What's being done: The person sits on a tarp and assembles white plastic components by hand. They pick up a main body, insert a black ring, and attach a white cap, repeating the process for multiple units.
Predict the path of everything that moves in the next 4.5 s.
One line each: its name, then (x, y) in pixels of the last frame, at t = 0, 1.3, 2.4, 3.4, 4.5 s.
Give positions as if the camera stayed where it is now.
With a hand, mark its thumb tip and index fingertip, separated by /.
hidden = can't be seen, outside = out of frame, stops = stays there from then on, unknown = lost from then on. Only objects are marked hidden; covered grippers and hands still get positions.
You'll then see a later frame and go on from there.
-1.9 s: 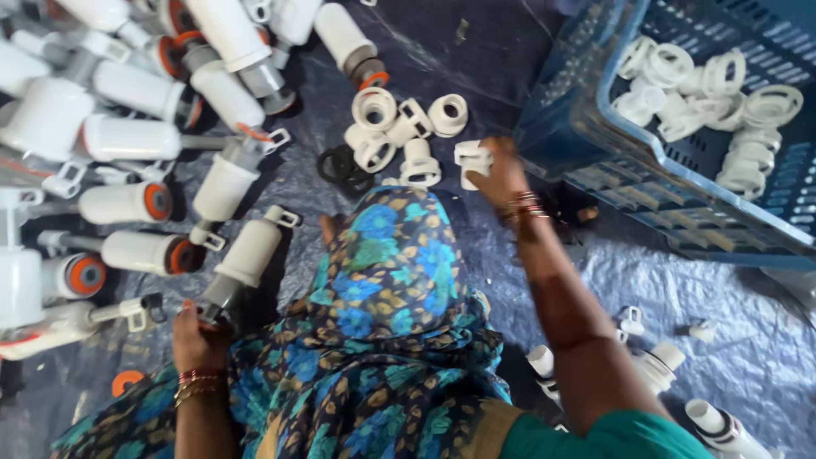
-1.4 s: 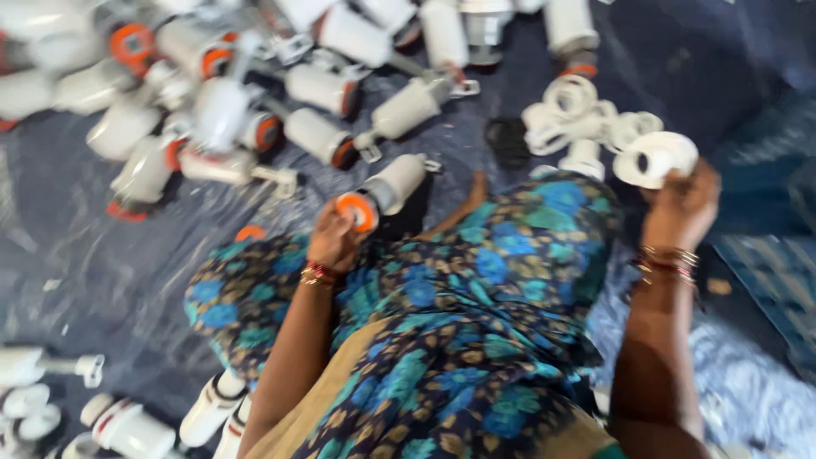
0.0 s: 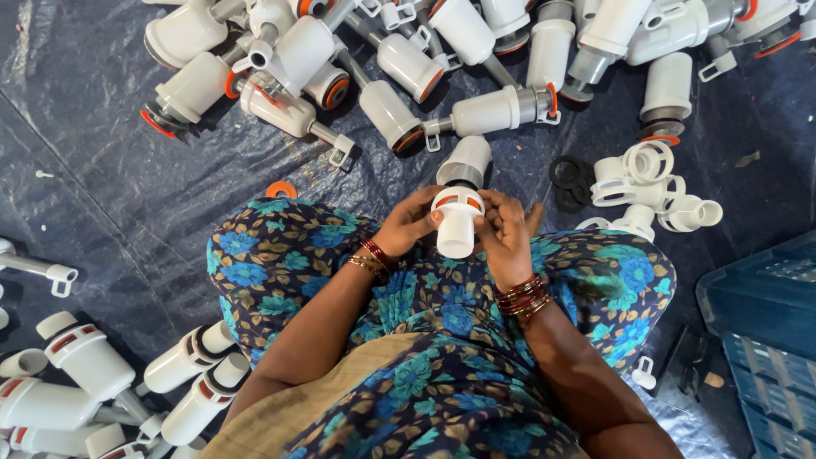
white slotted threaded cap: (456, 223) (453, 239) (454, 231) (450, 212) (377, 175)
left hand: (440, 215)/(451, 190) (450, 229)/(446, 203) (448, 223)/(448, 197) (452, 246)/(441, 182) (327, 162)/(393, 156)
right hand: (478, 220)/(483, 195) (460, 229)/(470, 208) (469, 226)/(476, 205) (466, 222)/(474, 205) (472, 229)/(492, 159)

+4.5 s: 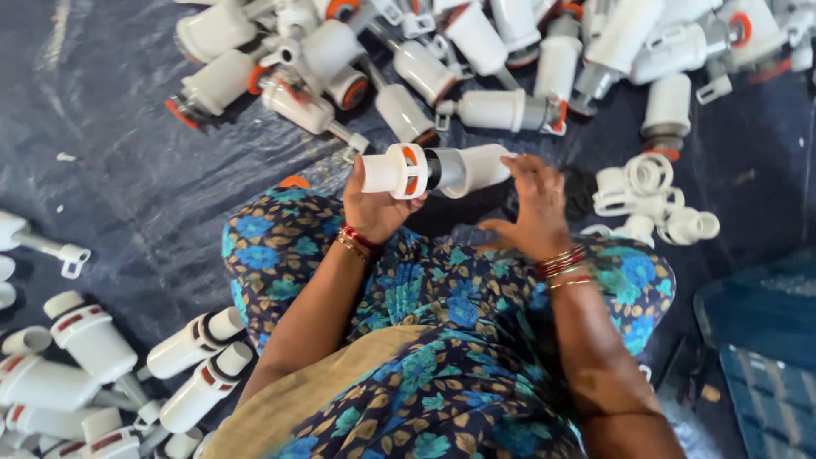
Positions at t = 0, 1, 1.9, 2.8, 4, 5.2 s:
white flush valve body with grey stem and orange seal: (469, 170) (448, 177) (469, 186) (476, 202) (473, 216) (477, 187)
white slotted threaded cap: (395, 172) (399, 166) (424, 153) (432, 169) (449, 177) (445, 155)
left hand: (351, 158)/(411, 156) (360, 171)/(406, 140) (451, 156)/(443, 134) (464, 177)/(450, 155) (485, 205)/(476, 166) (482, 166)/(464, 141)
right hand: (482, 227)/(504, 160) (448, 203)/(446, 148) (452, 216)/(459, 148) (454, 232)/(457, 167) (454, 242)/(450, 170) (447, 201)/(476, 144)

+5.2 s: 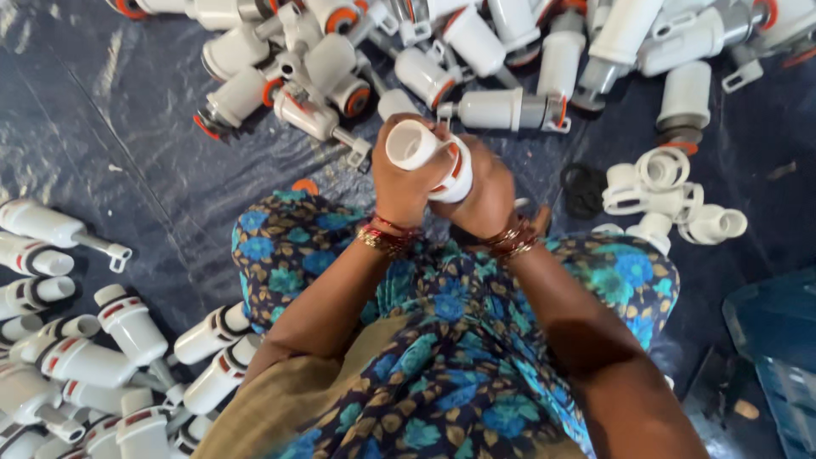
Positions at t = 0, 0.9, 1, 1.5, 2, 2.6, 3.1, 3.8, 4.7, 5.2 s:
white flush valve body with grey stem and orange seal: (453, 181) (456, 202) (462, 215) (452, 173) (451, 186) (442, 190) (447, 199) (449, 189) (419, 180) hidden
white slotted threaded cap: (418, 149) (417, 198) (421, 221) (456, 165) (462, 177) (430, 176) (446, 182) (449, 165) (396, 168) hidden
black rubber ring: (580, 181) (580, 181) (580, 181) hidden hidden (494, 138) (450, 170) (459, 177) (407, 181) hidden
left hand: (446, 157)/(430, 132) (453, 203)/(437, 178) (461, 228)/(444, 203) (486, 175)/(461, 147) (475, 200)/(463, 158) (429, 196)/(432, 153) (436, 179)/(446, 154) (439, 183)/(447, 149) (420, 177)/(401, 145) unknown
right hand: (429, 197)/(456, 139) (427, 210)/(449, 172) (429, 219)/(453, 182) (513, 160)/(545, 127) (556, 175)/(570, 165) (492, 156)/(497, 132) (461, 179)/(453, 162) (443, 190)/(453, 145) (523, 134)/(517, 127) (538, 118)/(556, 78)

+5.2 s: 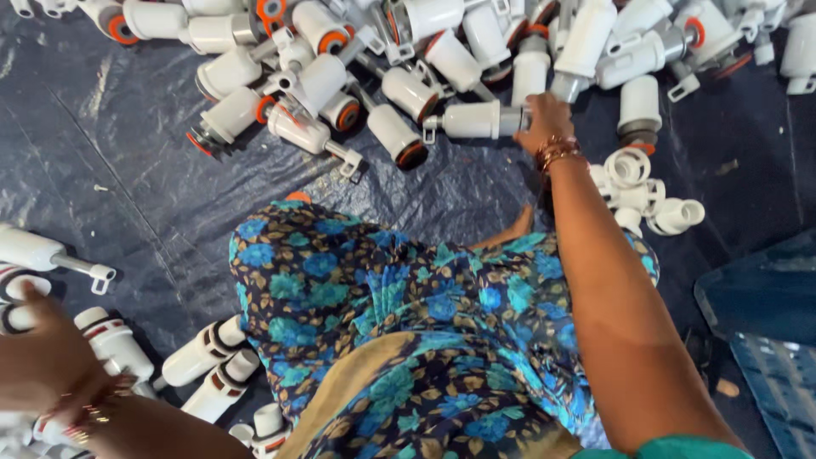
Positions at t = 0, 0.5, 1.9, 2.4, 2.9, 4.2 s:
white flush valve body with grey stem and orange seal: (478, 121) (480, 129) (455, 175) (460, 176) (457, 169) (459, 166)
white slotted threaded cap: (627, 167) (627, 167) (624, 157) (642, 135) (473, 194) (440, 205)
right hand: (513, 131)/(527, 94) (519, 149)/(523, 114) (597, 167)/(631, 154) (620, 140)/(670, 130) (486, 249)/(493, 212) (450, 199)/(456, 187)

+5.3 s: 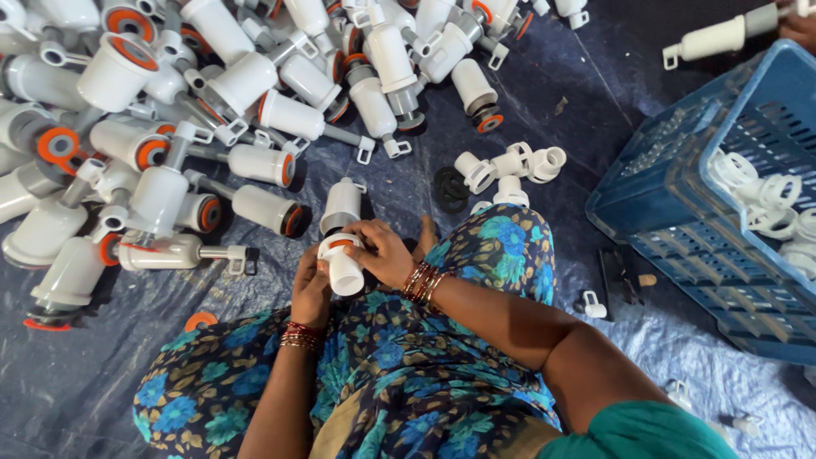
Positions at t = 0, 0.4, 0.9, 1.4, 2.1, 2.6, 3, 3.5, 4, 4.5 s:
white flush valve body with grey stem and orange seal: (340, 209) (338, 207) (334, 206) (322, 205) stops
white slotted threaded cap: (343, 264) (352, 261) (355, 258) (356, 259) (346, 243) stops
left hand: (325, 263)/(329, 244) (338, 255)/(334, 234) (346, 251)/(335, 232) (351, 251)/(335, 230) (326, 237)/(322, 224) (351, 258)/(324, 225) (344, 257)/(322, 225) (368, 270)/(322, 227) (351, 259)/(317, 224) (361, 263)/(321, 228)
right hand: (347, 252)/(347, 231) (354, 247)/(351, 228) (351, 250)/(352, 228) (351, 246)/(351, 228) (357, 232)/(357, 219) (356, 230)/(359, 217) (360, 237)/(356, 220) (362, 240)/(352, 220) (358, 234)/(355, 219) (356, 234)/(354, 218)

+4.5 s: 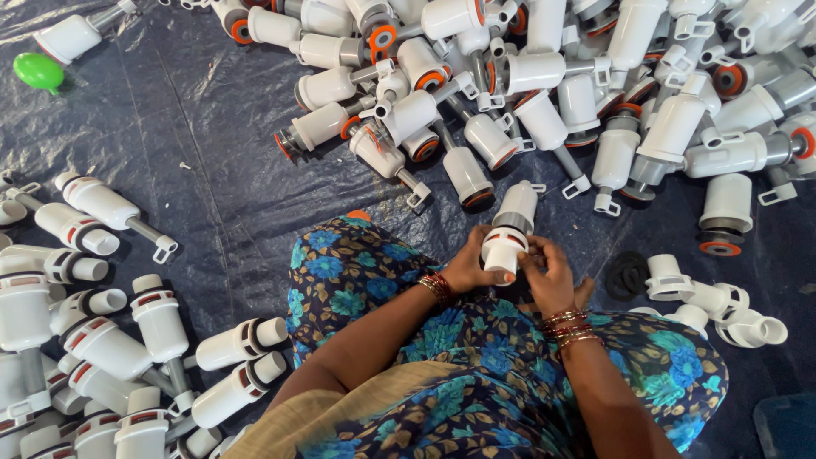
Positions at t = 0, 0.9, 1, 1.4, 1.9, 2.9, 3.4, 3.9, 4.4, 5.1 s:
white flush valve body with grey stem and orange seal: (516, 209) (513, 208) (514, 208) (545, 226) (536, 216) (508, 224) (504, 229) (508, 245) (509, 252) (516, 258)
white slotted threaded cap: (502, 252) (499, 255) (498, 254) (465, 217) (474, 198) (467, 192) (467, 199) (475, 209) (484, 213) (498, 211)
left hand: (510, 281)/(493, 228) (505, 268)/(493, 227) (501, 262)/(494, 225) (426, 194)/(488, 207) (433, 187)/(487, 188) (486, 195)/(488, 178) (487, 192)/(483, 178) (500, 222)/(497, 194) (507, 225)/(503, 197) (548, 227)/(536, 197)
right hand: (520, 255)/(527, 241) (517, 259)/(522, 243) (517, 259)/(523, 241) (550, 260)/(568, 184) (531, 244)/(544, 193) (495, 249)/(513, 193) (489, 255)/(507, 198) (488, 273)/(497, 216) (492, 283)/(492, 223) (486, 282)/(495, 219)

